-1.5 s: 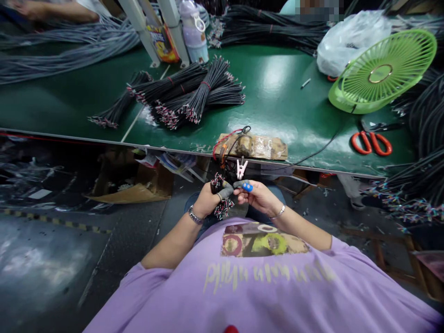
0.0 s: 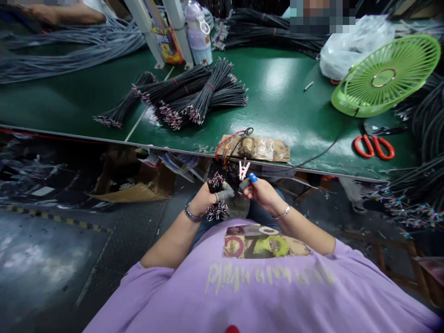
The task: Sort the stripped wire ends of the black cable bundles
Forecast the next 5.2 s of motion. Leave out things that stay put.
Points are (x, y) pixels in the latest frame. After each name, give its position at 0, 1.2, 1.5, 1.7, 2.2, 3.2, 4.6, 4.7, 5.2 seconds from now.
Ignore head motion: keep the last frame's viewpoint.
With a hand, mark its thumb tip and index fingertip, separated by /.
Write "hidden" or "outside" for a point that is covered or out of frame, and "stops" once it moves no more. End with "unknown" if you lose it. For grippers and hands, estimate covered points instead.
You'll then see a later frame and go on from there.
black cable bundle with stripped ends: (218, 196) (220, 186) (221, 187) (222, 190) (229, 201) (225, 185) (228, 196) (225, 196) (229, 196)
left hand: (234, 193)/(231, 193) (236, 183)/(233, 184) (236, 184)/(233, 185) (237, 188)/(233, 189) (241, 197)/(236, 192) (240, 188)/(236, 186) (240, 199)/(238, 194) (240, 196)/(236, 194) (240, 193)/(234, 193)
right hand: (250, 173)/(244, 186) (248, 157)/(239, 167) (253, 159)/(241, 170) (249, 171)/(243, 185) (244, 189)/(246, 194) (247, 158)/(238, 167) (237, 189)/(240, 188) (239, 188)/(242, 188) (242, 190)/(241, 187)

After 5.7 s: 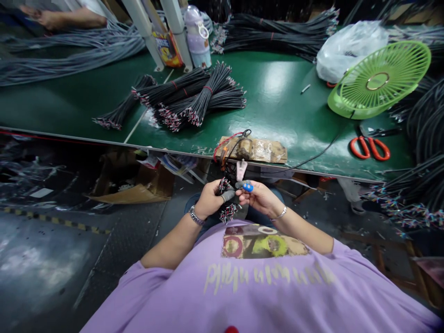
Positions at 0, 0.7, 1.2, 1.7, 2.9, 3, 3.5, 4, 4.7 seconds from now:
black cable bundle with stripped ends: (227, 198) (224, 197) (223, 197) (222, 197) (221, 190) (221, 190) (221, 194) (227, 202) (221, 197)
left hand: (238, 194)/(231, 192) (236, 193)/(232, 193) (236, 193)/(231, 193) (235, 193)/(231, 193) (234, 185)/(231, 183) (235, 185)/(232, 184) (236, 189)/(232, 188) (238, 200)/(237, 194) (233, 193)/(229, 191)
right hand: (244, 186)/(242, 187) (244, 188)/(242, 187) (244, 189)/(241, 188) (242, 191)/(240, 188) (244, 162)/(237, 169) (244, 162)/(237, 168) (249, 166)/(241, 177) (231, 194)/(233, 189) (242, 185)/(239, 186)

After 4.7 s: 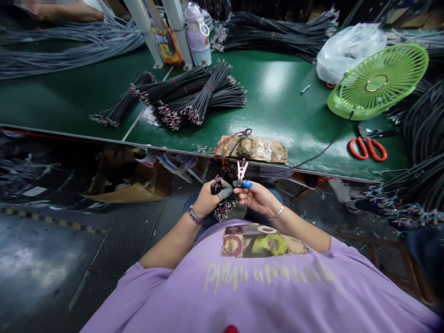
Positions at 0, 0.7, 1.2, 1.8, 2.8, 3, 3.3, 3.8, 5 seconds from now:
black cable bundle with stripped ends: (221, 196) (222, 198) (215, 190) (219, 185) (225, 198) (228, 199) (226, 200) (220, 198) (224, 198)
left hand: (233, 192)/(229, 190) (234, 194)/(231, 192) (232, 186)/(232, 185) (236, 182)/(232, 183) (236, 196)/(234, 191) (236, 198)/(238, 190) (237, 200)/(238, 189) (236, 194)/(232, 195) (236, 194)/(232, 193)
right hand: (242, 184)/(239, 185) (238, 190)/(238, 189) (247, 163)/(238, 173) (246, 158)/(237, 167) (234, 192)/(235, 187) (230, 192)/(232, 186) (231, 193)/(233, 187) (234, 192)/(237, 188) (243, 190)/(240, 188)

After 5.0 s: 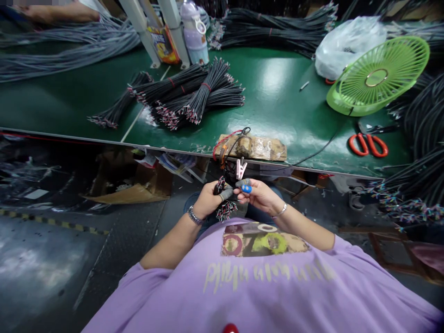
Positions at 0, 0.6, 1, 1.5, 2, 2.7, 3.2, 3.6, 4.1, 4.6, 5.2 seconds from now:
black cable bundle with stripped ends: (224, 197) (214, 194) (216, 188) (218, 190) (219, 195) (229, 199) (223, 196) (225, 198) (224, 198) (222, 198) (219, 197)
left hand: (235, 193)/(232, 192) (231, 189)/(231, 185) (232, 184)/(231, 179) (235, 186)/(233, 182) (235, 189)/(233, 187) (234, 197)/(239, 185) (237, 193)/(231, 193) (237, 194)/(233, 193) (233, 190)/(232, 187) stops
right hand: (243, 188)/(240, 186) (245, 169)/(240, 177) (245, 159)/(237, 167) (245, 158)/(237, 167) (247, 167)/(240, 176) (230, 193)/(231, 187) (236, 192)/(235, 188) (240, 190)/(239, 184) (247, 180)/(244, 183) (242, 185)/(242, 184) (240, 189)/(238, 185)

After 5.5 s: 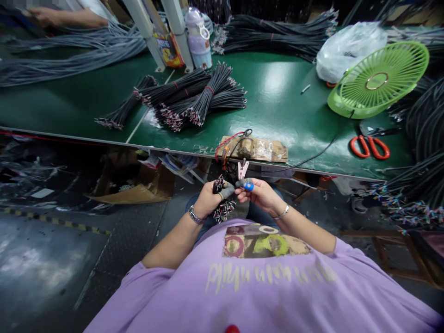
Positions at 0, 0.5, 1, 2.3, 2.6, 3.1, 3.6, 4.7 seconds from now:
black cable bundle with stripped ends: (222, 197) (221, 197) (215, 195) (218, 191) (219, 194) (227, 206) (213, 195) (221, 190)
left hand: (236, 191)/(232, 190) (235, 191)/(233, 188) (232, 190)/(232, 188) (235, 184)/(232, 186) (235, 187)/(230, 190) (236, 200)/(234, 200) (232, 191)/(229, 192) (238, 186)/(233, 189)
right hand: (245, 185)/(242, 187) (241, 191)/(240, 187) (247, 171)/(243, 181) (254, 159)/(241, 169) (245, 178)/(242, 185) (240, 192)/(243, 196) (248, 162)/(241, 174) (254, 159)/(239, 169)

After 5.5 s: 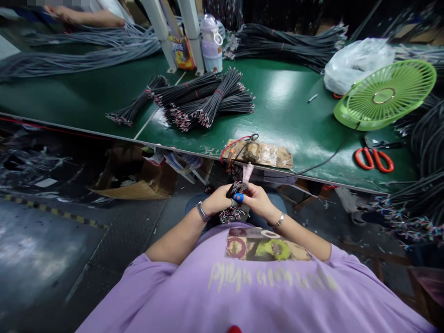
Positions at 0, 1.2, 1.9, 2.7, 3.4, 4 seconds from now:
black cable bundle with stripped ends: (233, 203) (229, 200) (225, 200) stops
left hand: (240, 205)/(245, 195) (241, 196)/(236, 196) stops
right hand: (235, 198)/(236, 193) (247, 193)/(244, 191) (252, 190)/(247, 190) stops

